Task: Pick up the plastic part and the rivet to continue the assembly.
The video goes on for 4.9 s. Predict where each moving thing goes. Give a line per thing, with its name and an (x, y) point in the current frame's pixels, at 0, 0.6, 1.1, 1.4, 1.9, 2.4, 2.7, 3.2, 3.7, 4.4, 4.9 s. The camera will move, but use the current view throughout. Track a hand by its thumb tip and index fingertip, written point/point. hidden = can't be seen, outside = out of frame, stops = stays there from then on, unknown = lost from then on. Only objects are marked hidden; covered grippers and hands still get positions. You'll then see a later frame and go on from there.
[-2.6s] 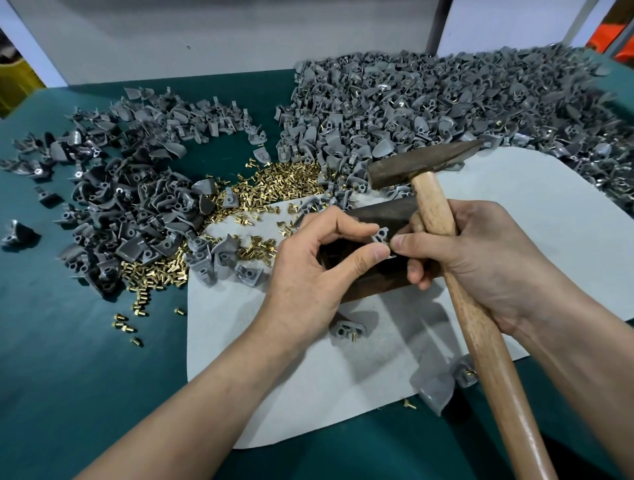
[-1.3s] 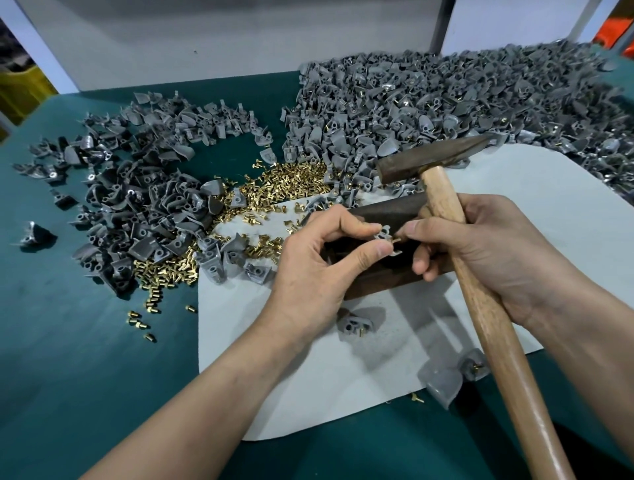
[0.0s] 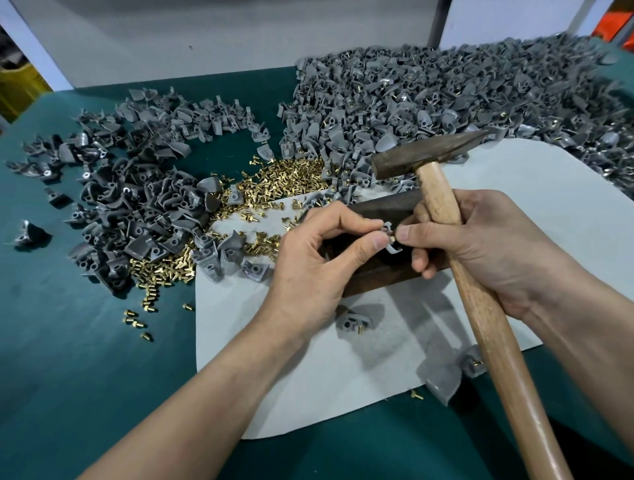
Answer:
left hand: (388, 238)/(383, 233) (388, 236)/(383, 230) (394, 248)/(387, 225) (396, 249)/(390, 223) (395, 251)/(393, 224) (395, 250)/(392, 226) (396, 252)/(393, 227) (394, 253)/(390, 232) (394, 252)/(390, 230) stops

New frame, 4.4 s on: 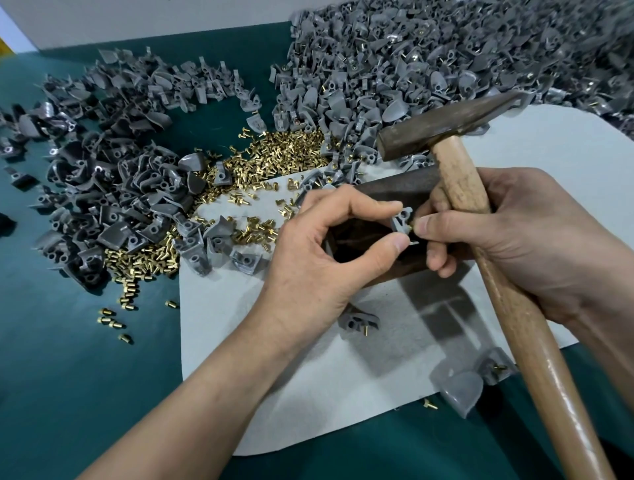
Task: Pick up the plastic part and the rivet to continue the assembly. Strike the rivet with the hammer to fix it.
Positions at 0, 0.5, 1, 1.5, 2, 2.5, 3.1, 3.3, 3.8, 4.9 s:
wooden-handled hammer: (510, 295) (509, 296) (510, 297) (508, 297) (527, 288) outside outside outside outside (614, 298)
brass rivet: (409, 228) (410, 228) (409, 228) (409, 228) (409, 226) (398, 221) (400, 221) (403, 222) (400, 220) (395, 220)
left hand: (406, 242)/(404, 215) (407, 243)/(404, 213) (409, 242)/(405, 213) (410, 243)/(403, 215) (396, 245)/(404, 205) (387, 229)/(389, 228) (389, 229)/(391, 235) (387, 228)/(392, 233) (384, 230)/(388, 236) (382, 220)/(378, 236)
right hand: (403, 232)/(431, 219) (403, 232)/(432, 218) (403, 229)/(431, 217) (403, 228)/(429, 219) (423, 217)/(429, 217) (502, 195)/(520, 222) (511, 155)/(568, 228) (537, 103)/(578, 181) (607, 26)/(576, 130) (538, 184)/(498, 187)

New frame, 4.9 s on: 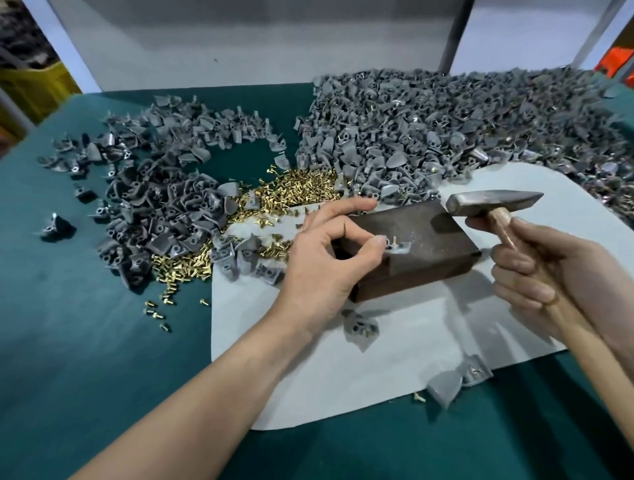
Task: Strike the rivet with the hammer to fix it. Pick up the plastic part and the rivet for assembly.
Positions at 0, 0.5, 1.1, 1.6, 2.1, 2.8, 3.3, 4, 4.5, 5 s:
wooden-handled hammer: (565, 312) (557, 307) (557, 310) (568, 313) (546, 320) (540, 314) (542, 320) (544, 320) (541, 326) (541, 326)
brass rivet: (394, 241) (399, 244) (404, 252) (385, 245) hidden hidden hidden hidden hidden hidden
brass rivet: hidden hidden hidden hidden hidden hidden hidden hidden (513, 238) (478, 260)
left hand: (384, 242)/(381, 253) (386, 244)/(385, 252) (393, 258)/(392, 250) (373, 252)/(379, 247) (371, 77)/(363, 48) (206, 171)/(214, 176) (425, 223)/(424, 218) (271, 200)/(290, 193) (500, 245)/(491, 174) (418, 251)/(406, 211)
right hand: (506, 221)/(475, 222) (506, 228)/(454, 234) (436, 227)/(441, 244) (500, 231)/(511, 213) (502, 236)/(513, 222) (494, 235)/(507, 221) (494, 235)/(507, 221) (496, 236)/(507, 223) (513, 258)/(529, 224) (464, 266)/(485, 260)

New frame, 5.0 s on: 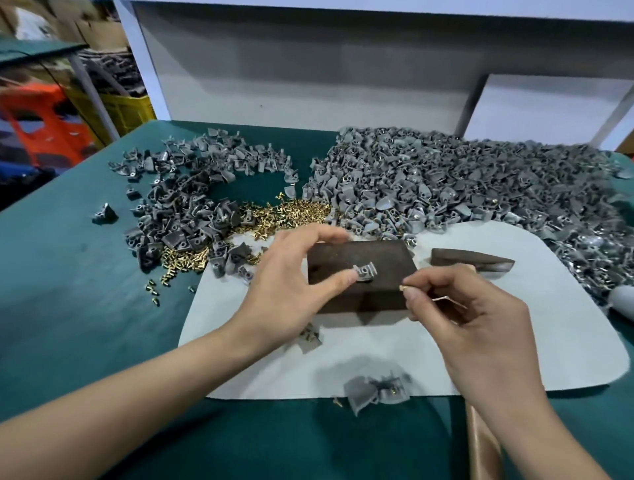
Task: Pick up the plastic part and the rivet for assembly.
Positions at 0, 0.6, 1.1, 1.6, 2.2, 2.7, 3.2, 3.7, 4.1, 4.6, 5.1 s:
brass rivet: (403, 288) (364, 275) stops
left hand: (360, 274)/(355, 240) (357, 265)/(357, 264) (364, 285)/(360, 262) stops
right hand: (396, 293)/(403, 287) (362, 275)/(364, 275) (359, 281)/(363, 270) (369, 279)/(365, 272) (368, 278)/(365, 276) (367, 278)/(363, 273) (363, 279)/(363, 272) (367, 275)/(369, 269) (366, 278)/(369, 271) stops

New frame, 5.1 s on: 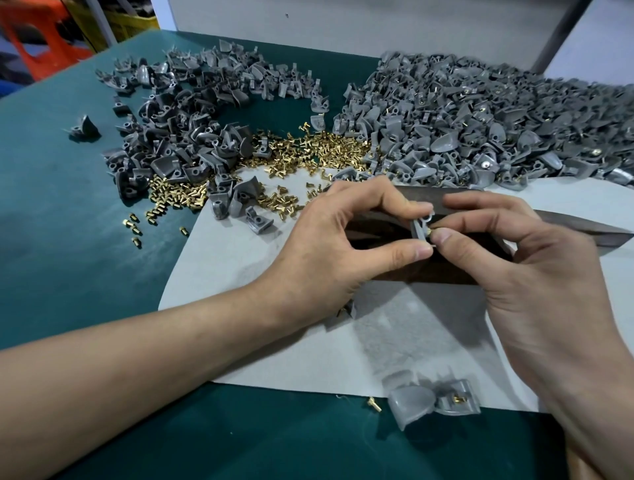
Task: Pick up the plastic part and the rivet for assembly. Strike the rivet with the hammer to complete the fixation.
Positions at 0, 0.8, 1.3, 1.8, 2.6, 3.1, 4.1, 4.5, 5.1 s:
left hand: (432, 248)/(429, 214) (430, 251)/(431, 214) (433, 251)/(434, 213) (433, 251)/(434, 213) (431, 248)/(435, 211) (431, 251)/(435, 213) (428, 249)/(425, 218) (423, 249)/(413, 223) (419, 232)/(427, 204)
right hand: (427, 236)/(433, 231) (442, 234)/(431, 227) (427, 230)/(433, 232) (424, 232)/(430, 231) (426, 233)/(433, 231) (426, 231)/(433, 231) (433, 228)/(432, 228) (478, 215)/(457, 211) (578, 181)/(551, 173)

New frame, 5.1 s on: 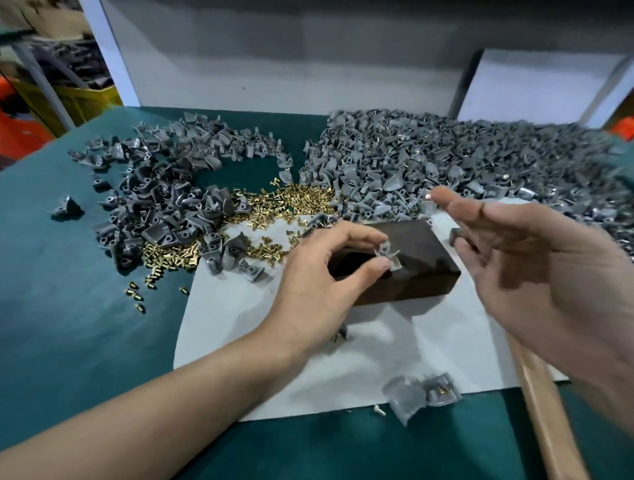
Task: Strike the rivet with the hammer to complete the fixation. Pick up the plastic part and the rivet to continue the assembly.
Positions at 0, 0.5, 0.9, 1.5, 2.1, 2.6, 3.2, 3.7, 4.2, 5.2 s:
wooden-handled hammer: (527, 361) (534, 367) (616, 354) (596, 325) (598, 312) hidden hidden hidden hidden (573, 356)
gray plastic part: (387, 254) (395, 265) (393, 262) (392, 262) (392, 261) hidden hidden hidden hidden (374, 248)
brass rivet: (394, 254) (396, 262) (392, 259) (391, 258) (392, 258) hidden hidden hidden hidden (373, 246)
left hand: (388, 260)/(390, 238) (387, 264)/(386, 262) (383, 263)/(382, 262) stops
right hand: (484, 214)/(465, 212) (480, 299)/(516, 308) (504, 277)/(481, 241) (475, 243)/(453, 207) (477, 264)/(456, 214) unknown

